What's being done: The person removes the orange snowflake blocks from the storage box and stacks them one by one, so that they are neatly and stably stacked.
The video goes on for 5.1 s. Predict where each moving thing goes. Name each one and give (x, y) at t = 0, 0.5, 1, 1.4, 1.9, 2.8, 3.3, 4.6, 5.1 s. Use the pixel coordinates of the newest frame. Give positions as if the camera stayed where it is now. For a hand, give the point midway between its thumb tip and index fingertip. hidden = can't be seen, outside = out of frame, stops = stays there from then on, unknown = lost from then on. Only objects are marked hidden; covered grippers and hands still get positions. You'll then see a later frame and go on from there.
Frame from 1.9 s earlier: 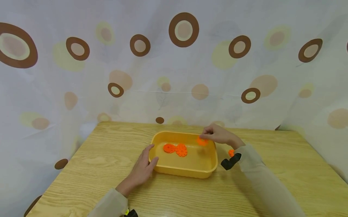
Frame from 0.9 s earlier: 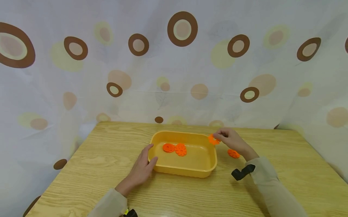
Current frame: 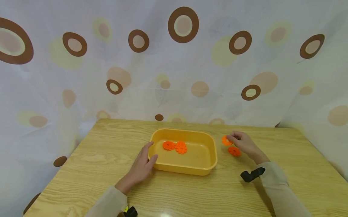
orange snowflake block: (227, 140) (233, 147) (236, 150) (236, 151) (236, 151) (236, 151) (233, 150) stops
right hand: (229, 138) (233, 143) (235, 145) (234, 145) (235, 145) (239, 146) (236, 148) (230, 138) (221, 135)

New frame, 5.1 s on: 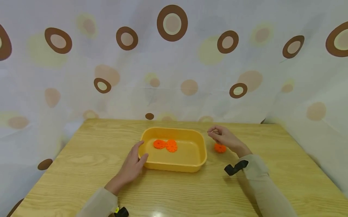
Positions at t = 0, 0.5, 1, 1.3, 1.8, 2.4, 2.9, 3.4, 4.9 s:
right hand: (210, 133) (198, 132) (190, 131) (187, 132) (183, 134) (178, 134) (175, 137) (176, 142) (179, 145)

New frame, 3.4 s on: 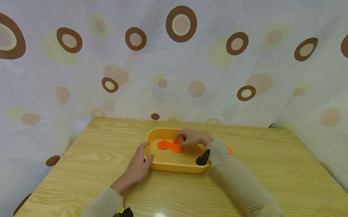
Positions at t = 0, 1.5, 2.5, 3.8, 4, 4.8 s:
orange snowflake block: (177, 148) (179, 150) (177, 144) (194, 139) (195, 139) (201, 138)
right hand: (181, 143) (185, 146) (183, 141) (199, 137) (200, 137) (207, 136)

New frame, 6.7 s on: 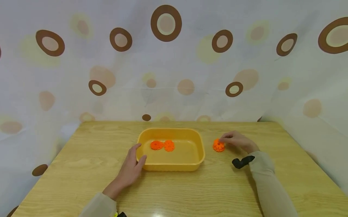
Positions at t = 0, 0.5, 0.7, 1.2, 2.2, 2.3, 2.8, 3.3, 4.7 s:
right hand: (221, 141) (220, 141) (220, 141) (219, 138) (207, 131) (206, 131) (199, 129) (193, 129) (174, 135)

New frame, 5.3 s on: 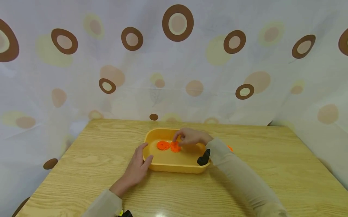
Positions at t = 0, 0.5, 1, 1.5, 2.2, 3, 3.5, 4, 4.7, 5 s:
orange snowflake block: (175, 146) (175, 147) (176, 147) (176, 147) (177, 146) (176, 143) (177, 137) (185, 133) (195, 135) (199, 137)
right hand: (179, 143) (180, 146) (182, 147) (181, 146) (185, 147) (183, 142) (184, 136) (190, 132) (200, 135) (204, 136)

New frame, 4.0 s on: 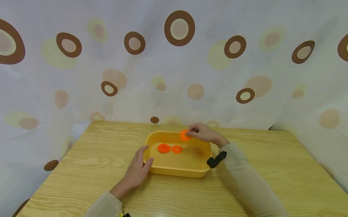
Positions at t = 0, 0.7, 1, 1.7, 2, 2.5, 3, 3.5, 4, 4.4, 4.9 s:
orange snowflake block: (185, 136) (196, 138) (200, 140) (212, 137) (218, 139) (226, 147) (227, 150) stops
right hand: (191, 135) (201, 138) (205, 139) (216, 136) (222, 139) (229, 146) (230, 149) (229, 149) (229, 149) (228, 146) (226, 138)

